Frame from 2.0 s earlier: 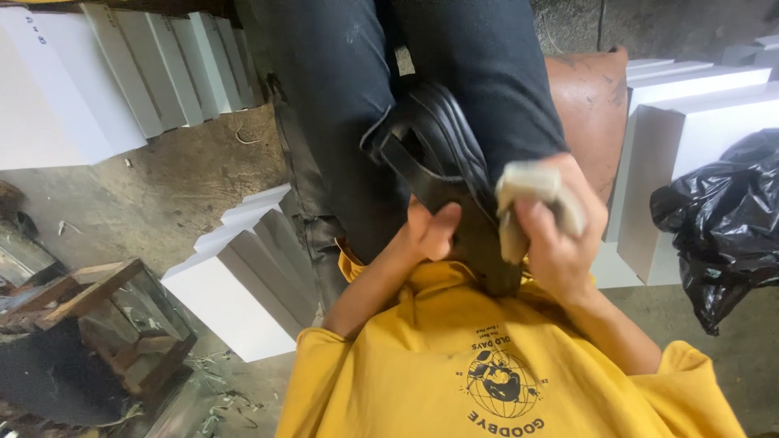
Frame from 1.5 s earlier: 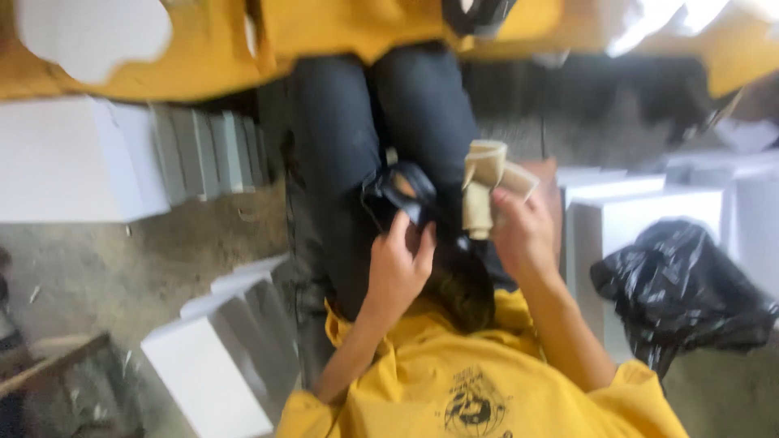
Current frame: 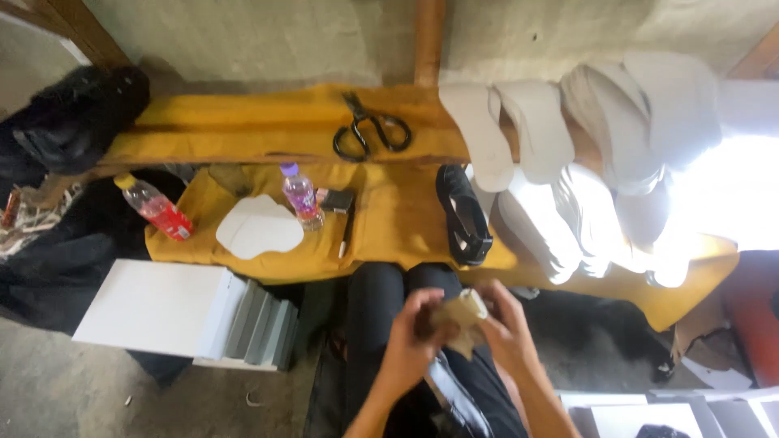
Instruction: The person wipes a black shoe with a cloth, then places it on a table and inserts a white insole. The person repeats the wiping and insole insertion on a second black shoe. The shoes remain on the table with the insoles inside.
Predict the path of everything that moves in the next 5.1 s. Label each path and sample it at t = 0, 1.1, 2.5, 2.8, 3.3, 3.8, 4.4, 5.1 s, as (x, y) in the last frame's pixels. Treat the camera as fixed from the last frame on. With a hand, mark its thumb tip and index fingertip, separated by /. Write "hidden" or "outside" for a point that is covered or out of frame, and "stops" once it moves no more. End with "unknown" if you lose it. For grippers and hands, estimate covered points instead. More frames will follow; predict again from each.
black leather strap shoe: (460, 399) (460, 399) (460, 399) (460, 399) (460, 399) (460, 399) (448, 406) (442, 390)
folded beige cloth: (455, 319) (472, 302) (464, 333) (465, 320) (462, 333) (487, 351) (475, 374) (454, 379)
left hand: (454, 328)/(444, 297) (463, 340)/(451, 305) (454, 321)/(440, 295) (436, 317)/(452, 313) (445, 328)/(464, 323) (477, 349)/(475, 332) (450, 399)/(446, 404) (448, 385)/(449, 397)
right hand: (468, 311)/(472, 303) (485, 298)/(494, 305) (463, 343)/(466, 322) (456, 324)/(462, 322) (456, 363)/(459, 318) (489, 354)/(482, 345) (472, 373)/(473, 374) (457, 385)/(472, 390)

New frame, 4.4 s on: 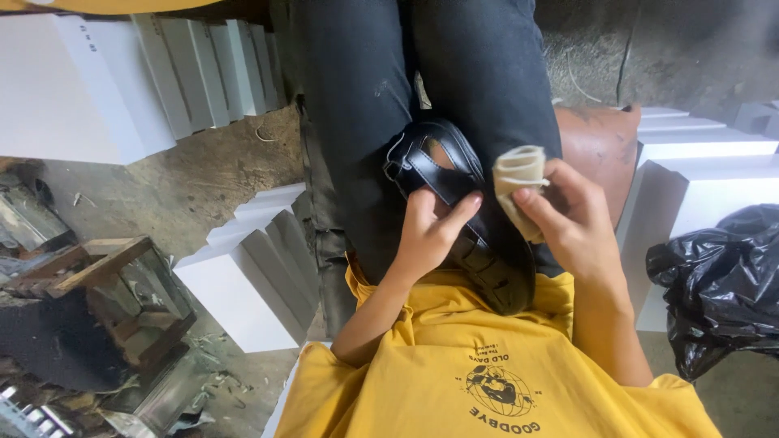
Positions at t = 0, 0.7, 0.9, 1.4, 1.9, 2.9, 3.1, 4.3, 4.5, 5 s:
folded beige cloth: (521, 185) (486, 182) (483, 183) (483, 178) (487, 189) (482, 184) (473, 175) (606, 185) (525, 203) (483, 194)
left hand: (476, 206)/(470, 209) (475, 195)/(474, 214) (473, 196)/(471, 213) (473, 207)/(472, 226) (473, 204)/(479, 210) (472, 193)/(470, 214) (469, 193)/(469, 215) (472, 224)/(459, 240) (478, 229)/(480, 231) (475, 217)/(472, 227)
right hand: (516, 185)/(517, 185) (489, 192)/(511, 203) (487, 194)/(510, 206) (490, 189)/(510, 204) (494, 204)/(515, 211) (488, 199)/(511, 205) (483, 190)/(506, 197) (594, 199)/(596, 173) (520, 220)/(515, 206) (483, 196)/(507, 207)

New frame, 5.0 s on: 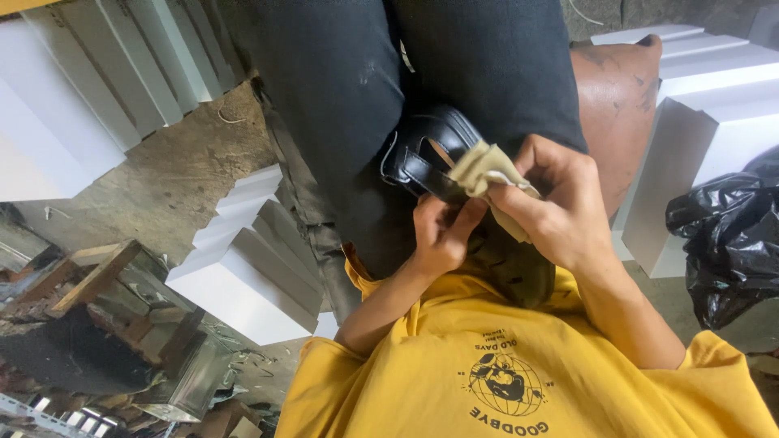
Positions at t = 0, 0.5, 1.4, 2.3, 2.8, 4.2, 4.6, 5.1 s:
black leather strap shoe: (477, 207) (481, 209) (480, 208) (480, 200) (483, 205) (506, 227) (494, 229) (485, 219)
folded beige cloth: (491, 180) (498, 181) (483, 172) (619, 178) (581, 153) (528, 115) (574, 211) (481, 186)
left hand: (482, 202)/(479, 213) (478, 191)/(487, 194) (475, 195)/(483, 180) (477, 200)/(477, 192) (488, 200)/(458, 232) (523, 239)/(491, 261) (507, 249)/(499, 259) (481, 206)/(478, 227)
right hand: (490, 182)/(521, 194) (499, 186)/(515, 192) (487, 176)/(501, 184) (608, 192)/(615, 193) (575, 159)/(568, 158) (528, 147)/(545, 138) (578, 226)/(564, 216) (499, 187)/(518, 187)

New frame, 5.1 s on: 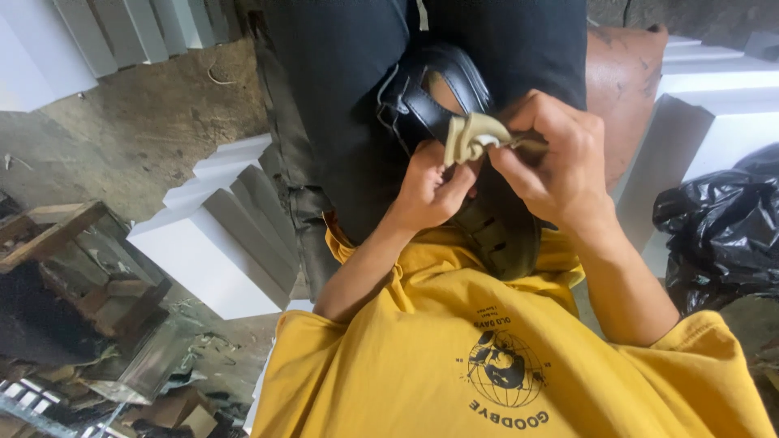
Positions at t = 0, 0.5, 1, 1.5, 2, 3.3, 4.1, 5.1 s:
black leather strap shoe: (477, 176) (480, 163) (478, 165) (476, 168) (480, 165) (479, 157) (484, 154) (476, 156)
folded beige cloth: (477, 139) (517, 93) (485, 119) (478, 128) (482, 128) (501, 101) (540, 95) (480, 103)
left hand: (475, 161)/(469, 186) (477, 160)/(453, 185) (475, 153)/(446, 189) (473, 155)/(462, 178) (468, 159)/(445, 179) (479, 152)/(454, 182) (487, 157)/(467, 181) (471, 146)/(480, 123)
right hand: (496, 141)/(516, 141) (520, 115)/(534, 119) (496, 136)/(525, 143) (495, 137)/(515, 141) (494, 139)/(519, 139) (512, 124)/(539, 130) (536, 111)/(556, 110) (491, 114)/(527, 126)

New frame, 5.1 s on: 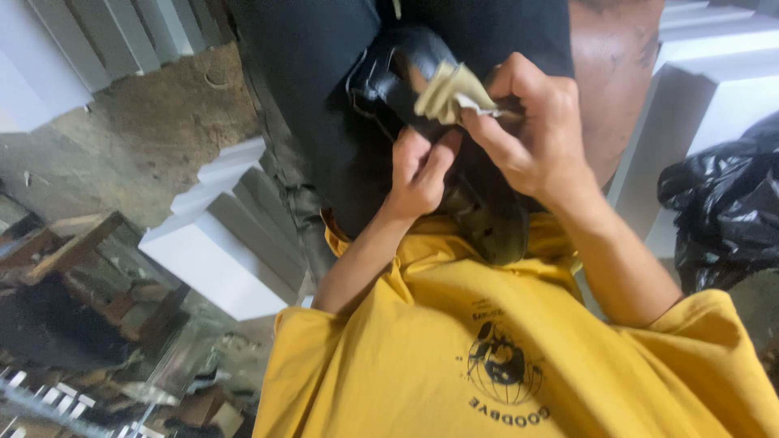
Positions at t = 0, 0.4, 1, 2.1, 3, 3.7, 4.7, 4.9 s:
black leather strap shoe: (460, 148) (459, 179) (434, 154) (447, 190) (444, 193) (441, 192) (424, 166) (414, 163)
folded beige cloth: (456, 95) (612, 77) (433, 173) (462, 111) (457, 124) (444, 157) (430, 185) (433, 175)
left hand: (455, 139)/(462, 114) (466, 204)/(463, 201) (441, 190)/(442, 199) (456, 201)/(458, 215) (439, 203)/(430, 232) (439, 185)/(437, 161) (433, 207)/(452, 198) (435, 201)/(439, 174)
right hand: (468, 106)/(505, 114) (603, 96)/(593, 68) (465, 169)/(477, 174) (472, 126)/(497, 133) (473, 148)/(496, 150) (452, 179)/(497, 186) (448, 191)/(475, 192) (457, 185)/(491, 189)

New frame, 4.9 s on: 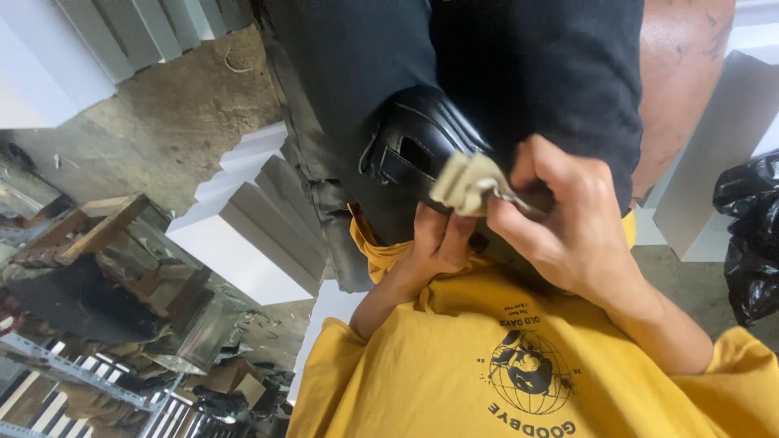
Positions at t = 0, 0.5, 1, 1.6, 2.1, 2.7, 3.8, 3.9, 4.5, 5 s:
black leather strap shoe: (448, 164) (448, 155) (457, 169) (457, 167) (463, 181) (452, 168) (475, 200) (477, 203) (512, 197) (489, 178)
folded beige cloth: (472, 185) (464, 167) (490, 175) (488, 170) (567, 169) (469, 176) (639, 154) (636, 163) (479, 82) (605, 137)
left hand: (469, 205)/(474, 178) (470, 201)/(488, 189) (474, 197)/(479, 214) (471, 194)/(455, 220) (466, 193)/(438, 227) (466, 204)/(474, 219) (474, 220)/(466, 219) (478, 230)/(465, 224) (509, 183)/(471, 223) (507, 194)/(519, 173)
right hand: (499, 197)/(538, 204) (483, 175)/(521, 187) (504, 183)/(542, 193) (507, 179)/(537, 180) (587, 181)/(569, 190) (486, 184)/(516, 186) (653, 162)/(621, 144) (629, 179)/(622, 161) (503, 85)/(537, 98) (605, 145)/(604, 116)

